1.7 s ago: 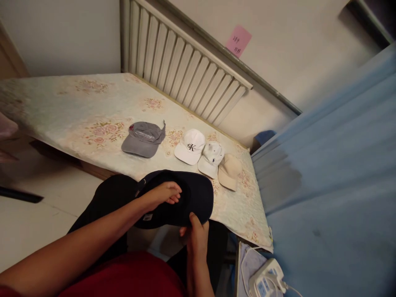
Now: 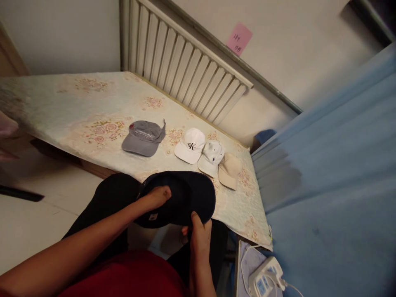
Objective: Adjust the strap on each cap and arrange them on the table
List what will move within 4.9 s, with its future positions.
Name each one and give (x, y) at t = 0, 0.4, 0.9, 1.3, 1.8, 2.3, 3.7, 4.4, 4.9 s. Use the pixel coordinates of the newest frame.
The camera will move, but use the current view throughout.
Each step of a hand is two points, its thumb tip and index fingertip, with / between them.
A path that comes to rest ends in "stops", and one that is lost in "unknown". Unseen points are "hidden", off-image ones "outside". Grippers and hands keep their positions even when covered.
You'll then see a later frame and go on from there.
navy baseball cap: (178, 198) (175, 198) (172, 201) (171, 200) (170, 202) (170, 202) (180, 197) stops
left hand: (170, 196)/(169, 197) (165, 182)/(167, 180) (182, 197)/(181, 198) (180, 199)/(179, 201) (178, 195)/(176, 196) (179, 202)/(178, 204) (167, 197)/(165, 199) (169, 204)/(170, 205) (171, 201)/(171, 202)
right hand: (194, 211)/(191, 216) (193, 211)/(190, 215) (190, 211)/(187, 214) (189, 211)/(186, 215) (188, 212)/(187, 214) (188, 212)/(185, 216) (200, 209)/(198, 210) (201, 205)/(200, 206) (201, 206)/(200, 206)

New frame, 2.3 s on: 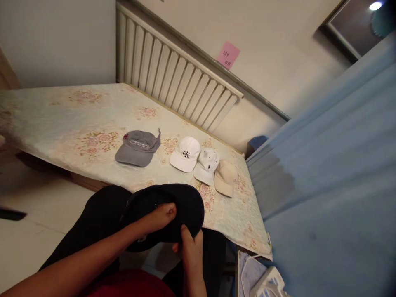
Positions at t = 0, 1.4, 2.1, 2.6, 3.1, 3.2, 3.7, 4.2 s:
navy baseball cap: (165, 214) (176, 209) (176, 206) (176, 207) (171, 211) (171, 211) (168, 211) (166, 213)
left hand: (174, 214)/(173, 216) (161, 209)/(159, 212) (164, 217)/(165, 217) (166, 213)/(166, 214) (176, 207)/(176, 209) (173, 207)/(174, 209) (178, 205)/(177, 209) (178, 200)/(177, 203)
right hand: (183, 224)/(181, 229) (196, 220)/(194, 222) (196, 217)/(196, 217) (196, 218)/(195, 218) (190, 221)/(188, 224) (190, 221)/(188, 223) (187, 221)/(186, 222) (186, 222)/(183, 225)

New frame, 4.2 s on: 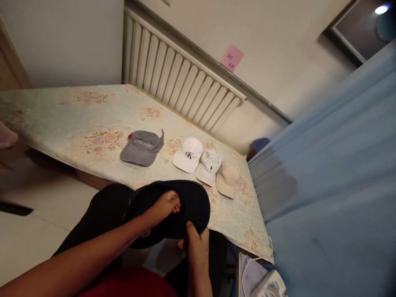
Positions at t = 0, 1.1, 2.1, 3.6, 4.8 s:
navy baseball cap: (170, 211) (169, 211) (177, 208) (191, 191) (197, 209)
left hand: (181, 199)/(180, 202) (182, 201)/(180, 205) (169, 220)/(167, 223) (182, 188)/(187, 186) (188, 197)/(190, 190)
right hand: (189, 221)/(186, 223) (189, 221)/(187, 220) (196, 218)/(194, 222) (208, 208)/(204, 211) (210, 226)/(208, 220)

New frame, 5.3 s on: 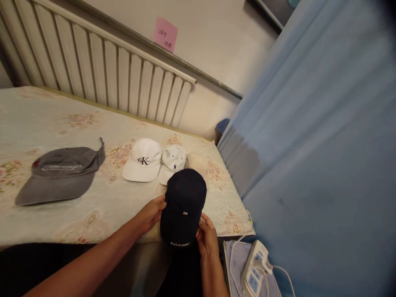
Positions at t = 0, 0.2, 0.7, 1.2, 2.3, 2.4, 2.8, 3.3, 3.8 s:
navy baseball cap: (184, 206) (190, 196) (190, 194) (190, 195) (188, 199) stops
gray baseball cap: (61, 174) (61, 174) (61, 174) (61, 174) (61, 174) (61, 174) (61, 174) (60, 180) (65, 201)
left hand: (172, 205)/(176, 196) (179, 197)/(182, 189) (181, 195)/(182, 189) unknown
right hand: (198, 219)/(200, 213) (202, 209)/(204, 204) (202, 205)/(202, 202) (205, 207)/(205, 203) (179, 234)/(176, 230) (169, 235)/(164, 233) (160, 234)/(154, 233) stops

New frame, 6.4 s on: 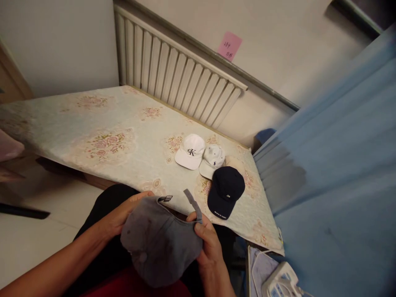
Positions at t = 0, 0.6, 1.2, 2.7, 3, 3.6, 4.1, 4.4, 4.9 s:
right hand: (197, 225)/(190, 220) (198, 217)/(193, 217) (192, 217)/(184, 219) (184, 214)/(181, 219) (184, 213)/(179, 218) (188, 211)/(183, 213) (186, 216)/(179, 223) (185, 217)/(179, 224) (182, 217)/(178, 223)

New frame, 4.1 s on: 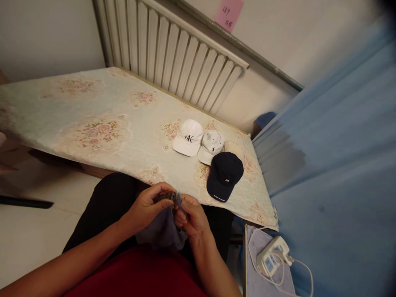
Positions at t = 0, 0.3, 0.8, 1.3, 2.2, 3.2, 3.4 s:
left hand: (173, 200)/(173, 196) (174, 200)/(175, 195) (175, 202)/(176, 197) (175, 201)/(176, 198) (175, 200)/(171, 200) (172, 197)/(170, 206) (170, 199)/(166, 207)
right hand: (183, 200)/(177, 207) (182, 201)/(177, 208) (179, 201)/(176, 207) (180, 198)/(178, 207) (178, 199)/(177, 201) (171, 211)/(173, 203) (172, 213)/(173, 205)

